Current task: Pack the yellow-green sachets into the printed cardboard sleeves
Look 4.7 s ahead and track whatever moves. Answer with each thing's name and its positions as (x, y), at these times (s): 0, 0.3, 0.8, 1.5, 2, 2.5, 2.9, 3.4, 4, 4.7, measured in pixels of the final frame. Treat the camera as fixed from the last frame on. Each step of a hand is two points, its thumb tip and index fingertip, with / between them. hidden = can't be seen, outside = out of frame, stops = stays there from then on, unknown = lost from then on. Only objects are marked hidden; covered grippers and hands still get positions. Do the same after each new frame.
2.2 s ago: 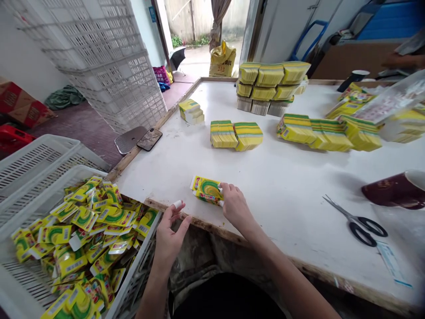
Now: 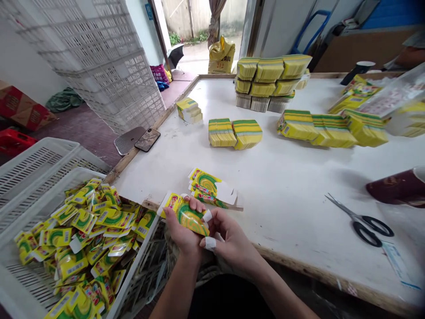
yellow-green printed cardboard sleeve: (186, 214) (200, 209) (204, 218) (214, 222) (205, 220) (203, 219) (116, 214) stops
yellow-green printed cardboard sleeve: (211, 185) (211, 185) (211, 185) (211, 185) (211, 185) (211, 185) (211, 185) (200, 185) (166, 220) (195, 211)
left hand: (165, 206)/(189, 202) (195, 211)/(195, 202) (214, 228)/(206, 207) (217, 237)/(211, 205) (208, 231)/(202, 207) (207, 233)/(199, 207) (130, 210)/(140, 207) (174, 207)/(173, 202) (153, 219)/(175, 200) (164, 218)/(178, 199)
right hand: (198, 244)/(204, 227) (213, 215)/(214, 215) (219, 218)/(215, 203) (212, 227)/(204, 202) (214, 228)/(203, 216) (205, 235)/(210, 197) (224, 199)/(217, 184) (213, 194)/(209, 186) (196, 238)/(193, 216) (217, 210)/(209, 211)

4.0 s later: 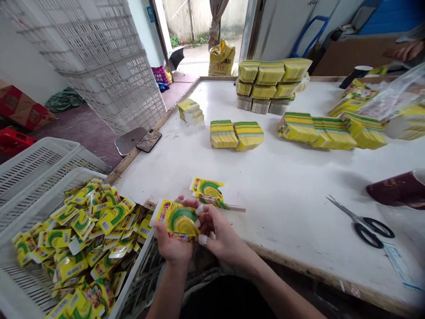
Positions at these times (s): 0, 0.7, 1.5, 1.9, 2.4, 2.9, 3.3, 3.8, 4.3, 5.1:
yellow-green printed cardboard sleeve: (177, 220) (205, 211) (219, 222) (219, 218) (221, 228) (210, 223) (212, 223) (209, 223) (106, 198) hidden
yellow-green printed cardboard sleeve: (209, 190) (209, 190) (209, 190) (209, 190) (209, 190) (209, 190) (209, 190) (209, 190) (209, 189) (177, 218)
left hand: (158, 219)/(179, 201) (168, 219)/(182, 200) (216, 234)/(199, 205) (218, 234)/(204, 207) (216, 239)/(205, 210) (209, 233)/(201, 211) (211, 234)/(203, 211) (209, 234)/(202, 212) (120, 213)/(87, 218) (163, 216)/(178, 201)
right hand: (199, 238)/(196, 217) (221, 211)/(213, 212) (220, 208)/(214, 199) (217, 206)/(216, 195) (213, 216)/(204, 203) (217, 229)/(202, 207) (228, 231)/(209, 229) (217, 230)/(209, 220) (223, 202)/(219, 189) (200, 239)/(196, 215)

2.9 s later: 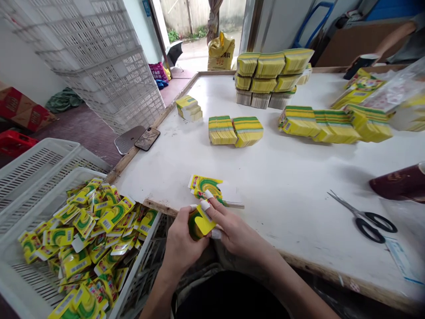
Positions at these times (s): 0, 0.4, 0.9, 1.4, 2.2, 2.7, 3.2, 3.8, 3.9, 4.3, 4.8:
yellow-green printed cardboard sleeve: (202, 222) (203, 222) (203, 221) (101, 198) hidden hidden hidden hidden hidden hidden hidden
yellow-green printed cardboard sleeve: (207, 186) (207, 186) (207, 186) (207, 187) (172, 217) (190, 216) (204, 218) (204, 218) (209, 221) (210, 224) (202, 220)
left hand: (206, 231)/(198, 209) (209, 232)/(200, 209) (206, 232)/(199, 210) (116, 212)/(84, 218) (159, 215)/(175, 199) (184, 216)/(178, 205) (211, 230)/(200, 205) (215, 228)/(192, 202) (215, 228)/(196, 204) (214, 234)/(205, 211) (202, 230)/(196, 210)
right hand: (214, 226)/(199, 205) (226, 228)/(206, 227) (214, 227)/(206, 218) (221, 199)/(217, 186) (197, 237)/(192, 213) (206, 217)/(205, 217) (218, 220)/(210, 202) (228, 214)/(206, 206) (223, 215)/(207, 206) (208, 229)/(199, 207) (218, 224)/(202, 214)

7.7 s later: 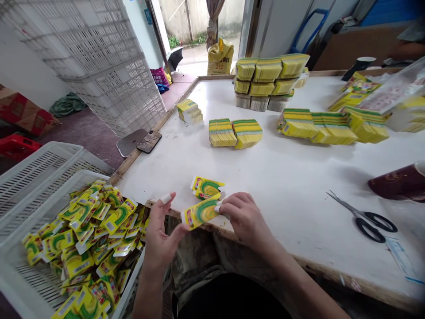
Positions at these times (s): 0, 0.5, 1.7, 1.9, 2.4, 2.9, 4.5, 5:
yellow-green printed cardboard sleeve: (201, 213) (211, 223) (202, 223) (202, 224) (172, 213) (108, 253) stops
yellow-green printed cardboard sleeve: (209, 187) (209, 187) (209, 187) (209, 187) (209, 187) (208, 187) (186, 225) (187, 220)
left hand: (192, 221)/(175, 196) (217, 237)/(203, 205) (206, 236)/(200, 218) (206, 239)/(201, 219) (176, 219)/(170, 207) (152, 211)/(154, 206) unknown
right hand: (221, 212)/(214, 218) (209, 218)/(202, 205) (220, 231)/(204, 228) (214, 231)/(206, 233) (208, 222)/(206, 203) (222, 199)/(216, 189) (190, 243)/(196, 233) (194, 233)/(198, 233)

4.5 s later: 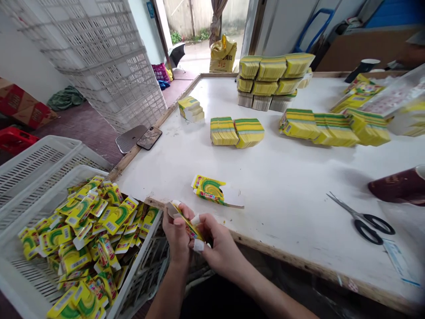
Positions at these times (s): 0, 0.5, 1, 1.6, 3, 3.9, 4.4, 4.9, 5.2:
yellow-green printed cardboard sleeve: (187, 222) (188, 218) (198, 203) (213, 221) (207, 220) (203, 220) (203, 221) (207, 222) (209, 221)
right hand: (190, 241)/(196, 231) (194, 231)/(198, 231) (214, 214)/(205, 211) (220, 214)/(223, 189) (218, 220)/(208, 195) (219, 225)/(212, 223) (221, 227)/(212, 224) (223, 230)/(213, 223) (227, 227)/(214, 222)

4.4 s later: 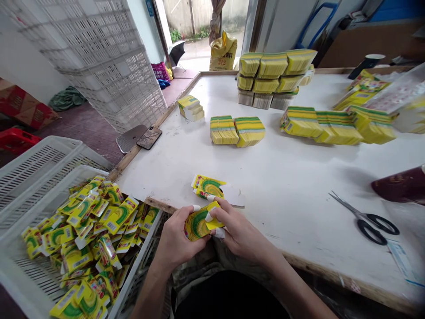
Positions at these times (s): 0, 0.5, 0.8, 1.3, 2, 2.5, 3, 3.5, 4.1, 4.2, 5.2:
yellow-green printed cardboard sleeve: (203, 222) (206, 222) (208, 221) (203, 215) (201, 217) (201, 219) (203, 214) (203, 216) (206, 215) (207, 215) (72, 216)
left hand: (207, 232)/(199, 211) (209, 233)/(202, 211) (209, 232)/(204, 209) (205, 223)/(187, 203) (191, 210)/(184, 210) (189, 210)/(184, 211) (193, 211)/(193, 205) (194, 213)/(194, 208) (201, 215)/(203, 211) (203, 216)/(205, 214) (124, 216)/(108, 223)
right hand: (220, 227)/(211, 224) (223, 230)/(213, 224) (227, 227)/(214, 222) (232, 225)/(215, 217) (230, 228)/(210, 221) (228, 229)/(211, 224) (231, 225)/(213, 216) (224, 226)/(212, 220) (222, 224)/(218, 206) (220, 224)/(219, 202) (227, 198)/(220, 185)

